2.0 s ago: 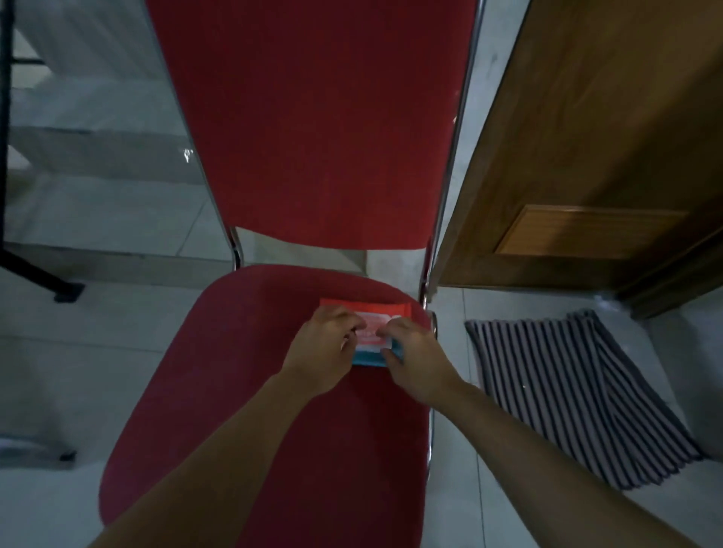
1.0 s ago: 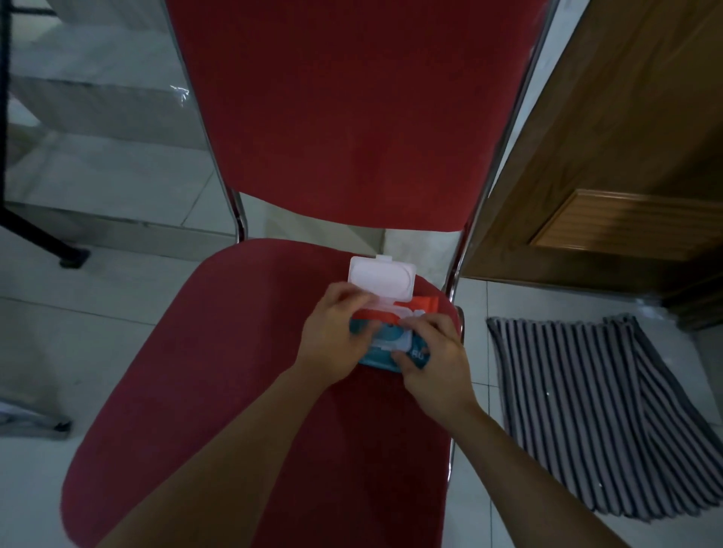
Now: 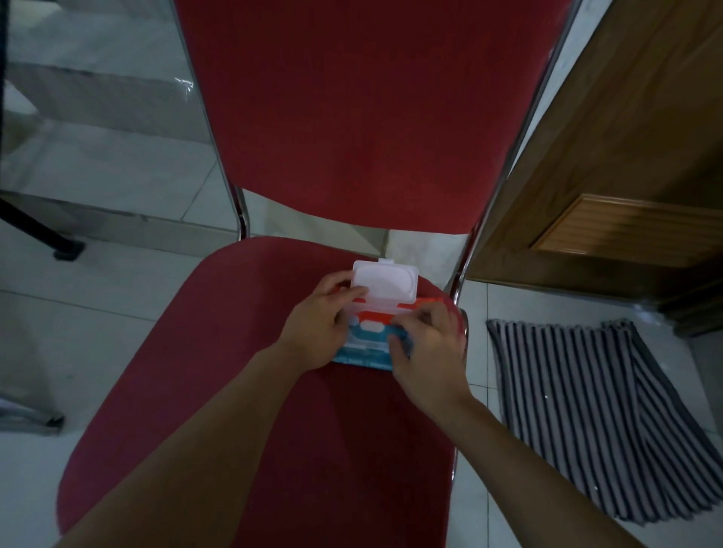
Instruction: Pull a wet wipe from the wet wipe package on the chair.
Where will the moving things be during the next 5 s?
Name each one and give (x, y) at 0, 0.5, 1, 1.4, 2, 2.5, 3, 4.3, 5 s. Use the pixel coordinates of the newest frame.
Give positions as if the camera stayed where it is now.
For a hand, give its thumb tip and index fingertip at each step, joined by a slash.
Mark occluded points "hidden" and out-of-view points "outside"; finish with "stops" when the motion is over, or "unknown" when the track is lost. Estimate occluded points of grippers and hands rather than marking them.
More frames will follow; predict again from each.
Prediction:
left hand: (341, 310)/(363, 285) (342, 310)/(363, 284) (342, 309)/(364, 281) (342, 312)/(363, 281) (342, 313)/(364, 283) (342, 316)/(365, 282) (346, 310)/(363, 283) (369, 309)/(368, 314) (379, 310)/(375, 310)
right hand: (390, 333)/(391, 319) (377, 323)/(372, 313) (385, 314)/(387, 316) (364, 321)/(358, 311) (383, 318)/(377, 314) (369, 324)/(363, 325) (387, 312)/(365, 308) (377, 332)/(374, 330) (380, 323)/(371, 315)

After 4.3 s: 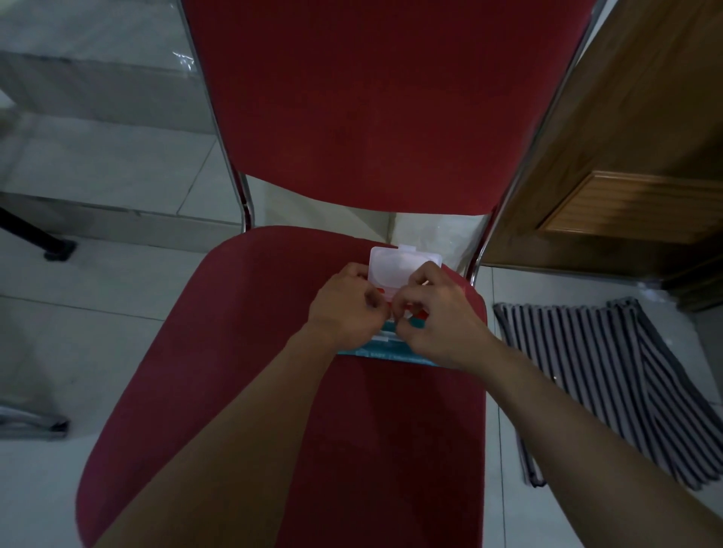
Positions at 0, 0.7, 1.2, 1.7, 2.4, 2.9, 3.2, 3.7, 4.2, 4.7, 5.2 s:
red and teal wet wipe package: (392, 327) (393, 326) (405, 329) (390, 327) (405, 332) (409, 334) (410, 330) (403, 332) (395, 330) (398, 333) (412, 334)
white wet wipe: (396, 313) (395, 305) (401, 306) (394, 301) (418, 295) (425, 294) (461, 259) (437, 382) (433, 378) (428, 374) (456, 304)
left hand: (388, 297)/(386, 303) (399, 298)/(393, 298) (389, 306)/(388, 301) (389, 303)/(389, 300) (390, 308)/(381, 290) (413, 303)/(386, 291) (403, 311)/(384, 293) (387, 306)/(380, 288) (361, 304)/(385, 289) (394, 311)/(382, 289) (415, 317)/(380, 289)
right hand: (399, 321)/(395, 318) (400, 312)/(391, 303) (419, 289)/(423, 292) (396, 307)/(395, 306) (440, 276)/(432, 278) (442, 273)/(423, 269) (491, 241)/(480, 236) (421, 328)/(390, 308) (411, 333)/(391, 306) (419, 332)/(394, 318) (445, 305)/(438, 281)

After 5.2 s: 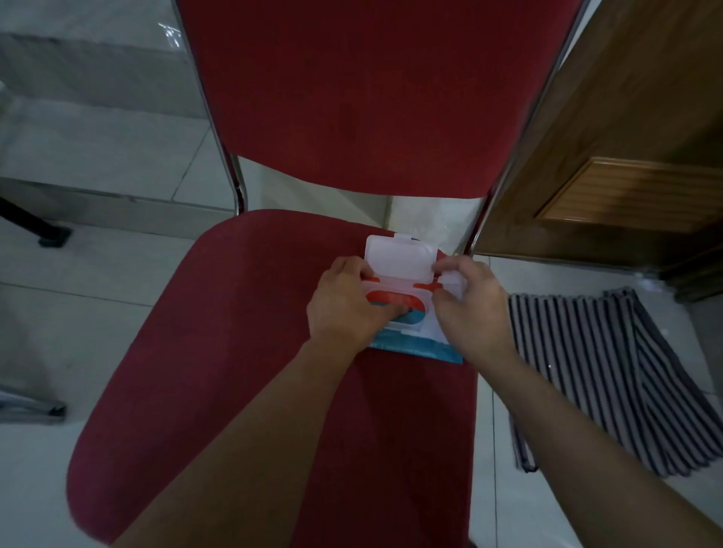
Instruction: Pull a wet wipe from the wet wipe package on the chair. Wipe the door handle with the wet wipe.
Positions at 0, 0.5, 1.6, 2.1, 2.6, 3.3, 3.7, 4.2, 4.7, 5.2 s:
red and teal wet wipe package: (401, 316) (399, 317) (436, 323) hidden hidden hidden hidden hidden hidden hidden
white wet wipe: (448, 288) (444, 331) (624, 281) hidden hidden hidden hidden hidden hidden hidden
left hand: (407, 302)/(372, 273) (370, 298)/(360, 273) (610, 275)/(652, 298) unknown
right hand: (437, 290)/(430, 265) (434, 311)/(410, 274) (615, 270)/(618, 227) unknown

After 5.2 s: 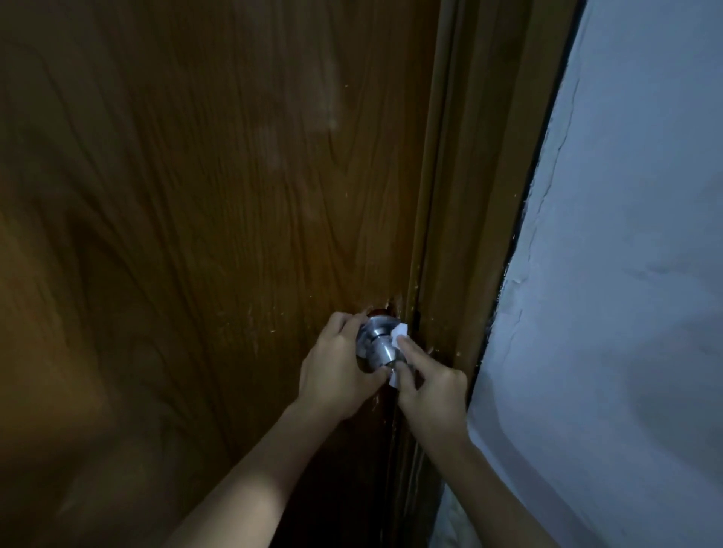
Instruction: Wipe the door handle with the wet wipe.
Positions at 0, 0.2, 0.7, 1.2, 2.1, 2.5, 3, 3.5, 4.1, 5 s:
white wet wipe: (399, 338) (393, 329) (401, 344) (393, 331) (406, 360) (396, 391) (393, 394) (410, 343) (401, 336) (406, 341)
right hand: (400, 365)/(400, 334) (401, 363)/(397, 326) (399, 378)/(400, 346) (403, 368)/(398, 330) (404, 370)/(388, 334) (390, 393)/(377, 366) (390, 393)/(379, 376) (402, 380)/(405, 335) (404, 375)/(395, 337) (406, 373)/(404, 330)

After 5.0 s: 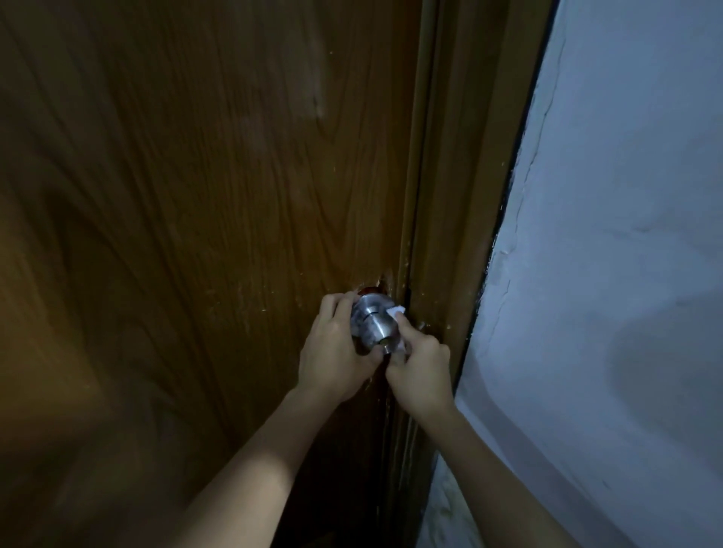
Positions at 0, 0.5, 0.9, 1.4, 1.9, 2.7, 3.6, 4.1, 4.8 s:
white wet wipe: (396, 315) (405, 332) (399, 331) (392, 355) (391, 351) (354, 388) (376, 323) (370, 336) (376, 327)
left hand: (381, 346)/(357, 288) (383, 345)/(355, 286) (384, 346)/(355, 287) (385, 347)/(356, 287) (384, 344)/(357, 284) (353, 389)/(364, 370) (381, 350)/(373, 325) (383, 340)/(360, 318) (376, 338)/(373, 311)
right hand: (398, 346)/(395, 305) (400, 353)/(397, 316) (385, 343)/(375, 319) (386, 355)/(376, 331) (385, 364)/(376, 338) (351, 391)/(336, 382) (375, 354)/(382, 304) (375, 351)/(381, 305) (382, 361)/(378, 308)

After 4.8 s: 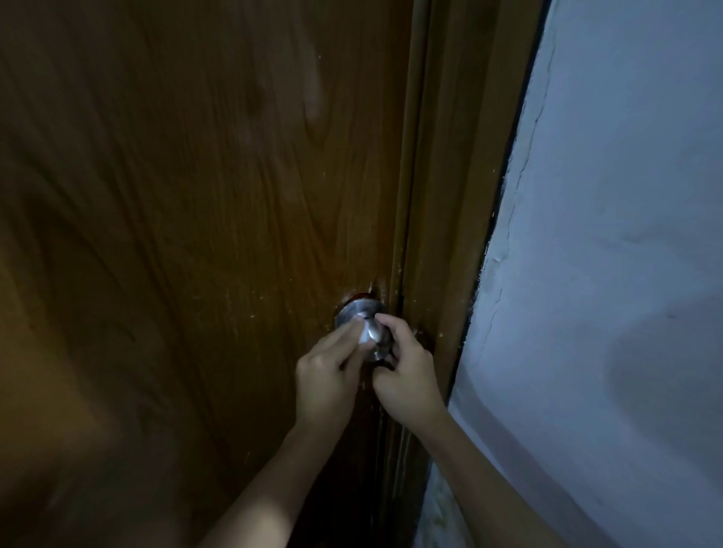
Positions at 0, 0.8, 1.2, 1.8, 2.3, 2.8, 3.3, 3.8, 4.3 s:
white wet wipe: (366, 334) (366, 340) (357, 349) (331, 362) (345, 324) hidden hidden hidden hidden
left hand: (367, 346)/(364, 318) (369, 360)/(365, 334) (367, 347)/(363, 335) (336, 360)/(335, 344) (341, 326)/(342, 317) (344, 327)/(343, 322) (334, 341)/(337, 339) (340, 329)/(336, 325) (343, 348)/(341, 345)
right hand: (373, 369)/(369, 315) (382, 360)/(372, 315) (377, 354)/(374, 312) (362, 337)/(366, 315) (350, 346)/(370, 316) (350, 348)/(370, 318) stops

